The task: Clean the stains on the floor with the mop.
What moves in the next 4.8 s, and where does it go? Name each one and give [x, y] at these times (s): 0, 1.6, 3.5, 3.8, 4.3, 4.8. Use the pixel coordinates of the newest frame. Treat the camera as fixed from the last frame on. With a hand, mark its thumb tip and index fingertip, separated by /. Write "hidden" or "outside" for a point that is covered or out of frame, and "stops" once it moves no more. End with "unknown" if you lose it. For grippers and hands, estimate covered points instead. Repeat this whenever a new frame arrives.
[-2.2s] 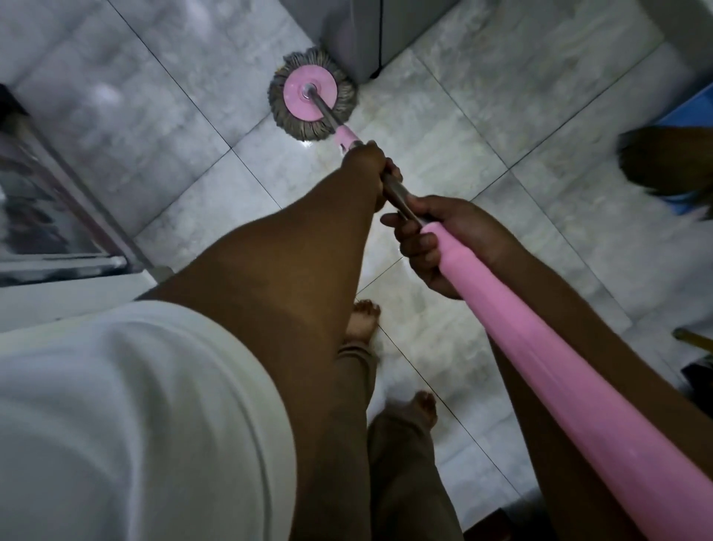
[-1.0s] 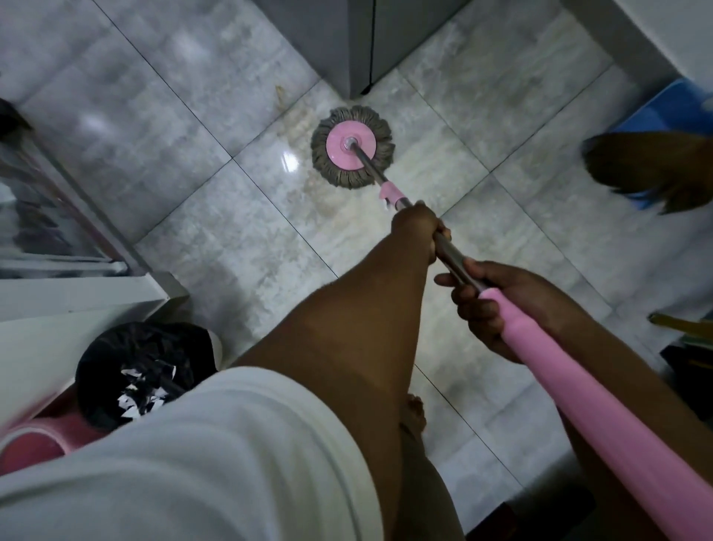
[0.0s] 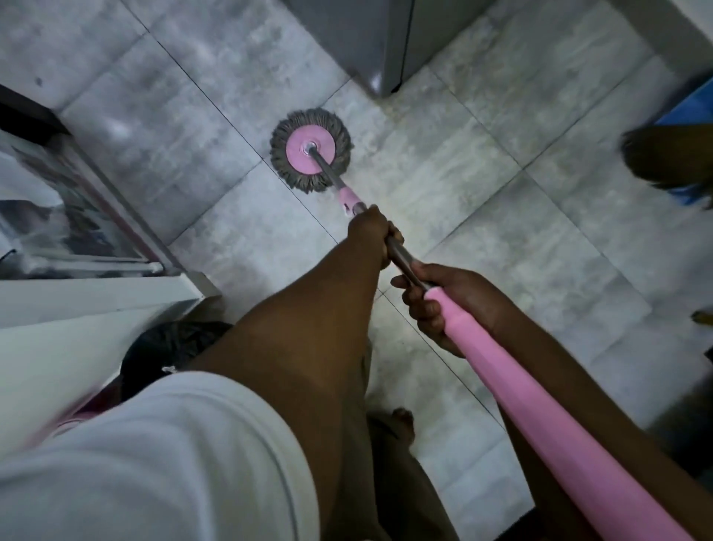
pink spin mop: [405, 264] [271, 135] [315, 127] [315, 97] outside outside
left hand: [384, 212]/[394, 225] [259, 109]/[264, 115] [302, 90]/[310, 101] [304, 59]/[313, 72] outside outside
right hand: [411, 276]/[400, 294] [255, 120]/[251, 141] [287, 83]/[274, 121] [277, 34]/[271, 84] outside outside

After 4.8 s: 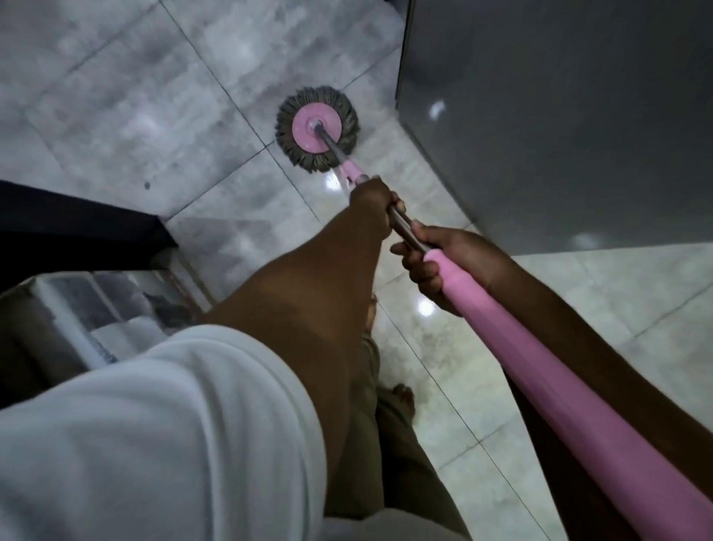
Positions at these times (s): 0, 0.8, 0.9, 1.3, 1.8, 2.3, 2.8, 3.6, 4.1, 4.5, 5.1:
pink spin mop: [405, 231] [351, 192] [316, 131] [302, 98] [419, 224] [403, 121] outside [320, 113] outside outside [218, 12]
left hand: [381, 187]/[390, 198] [325, 140]/[330, 150] [298, 106]/[303, 111] [322, 197]/[325, 198] [407, 172]/[414, 184] [396, 84]/[400, 88] outside [324, 69]/[325, 75] outside outside outside/[227, 6]
right hand: [409, 246]/[404, 266] [332, 164]/[321, 192] [298, 105]/[287, 131] [255, 32]/[249, 54] [426, 203]/[398, 229] [399, 79]/[376, 111] outside [295, 50]/[282, 97] outside outside outside/[170, 4]

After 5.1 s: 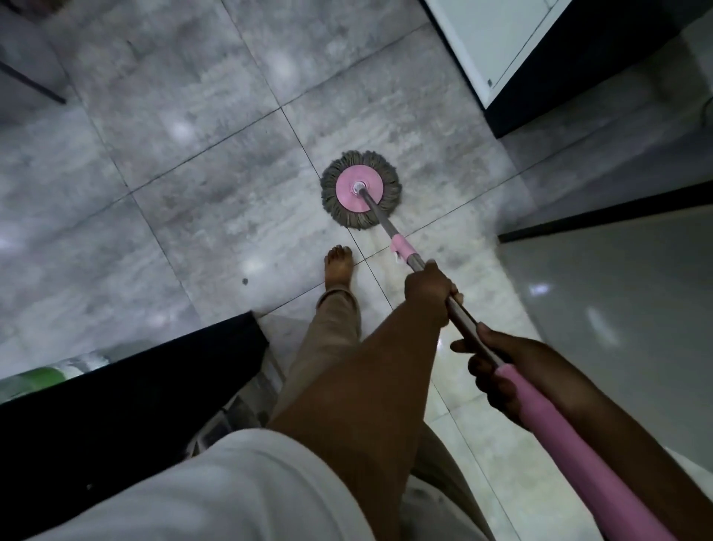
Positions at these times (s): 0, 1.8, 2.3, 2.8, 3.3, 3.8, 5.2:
pink spin mop: [470, 331] hidden hidden [466, 290] [308, 175] [257, 134] [229, 250]

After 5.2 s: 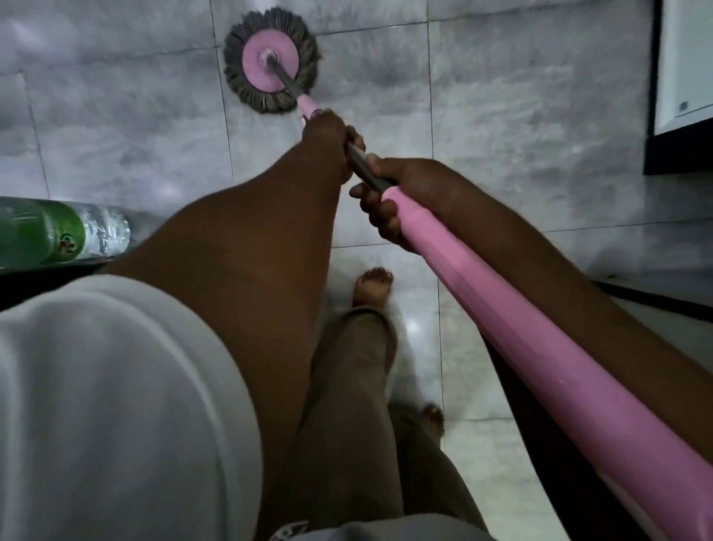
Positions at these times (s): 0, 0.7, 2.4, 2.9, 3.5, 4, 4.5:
pink spin mop: [365, 170] outside outside outside outside outside outside
left hand: [326, 108]/[348, 129] [544, 414]/[560, 440] outside unknown
right hand: [363, 164]/[357, 198] outside outside [523, 536]/outside outside outside outside

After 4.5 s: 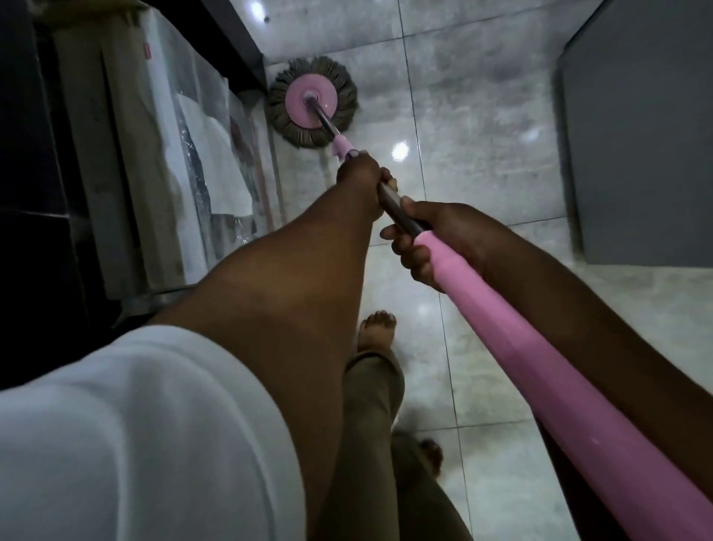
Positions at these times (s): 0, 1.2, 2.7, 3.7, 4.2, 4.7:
pink spin mop: [399, 212] outside outside outside outside outside
left hand: [366, 153]/[383, 170] [469, 417]/[479, 442] outside outside outside outside
right hand: [399, 211]/[388, 245] outside outside outside outside outside

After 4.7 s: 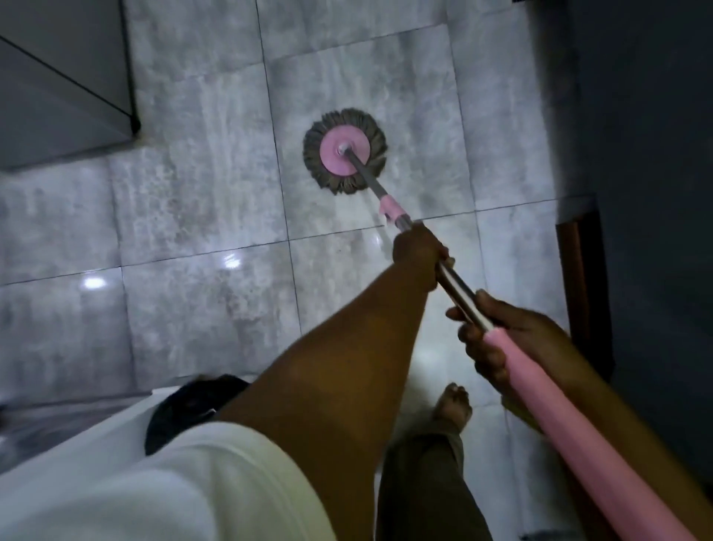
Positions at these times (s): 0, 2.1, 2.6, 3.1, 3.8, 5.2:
pink spin mop: [461, 297] hidden hidden outside [298, 465] [388, 406]

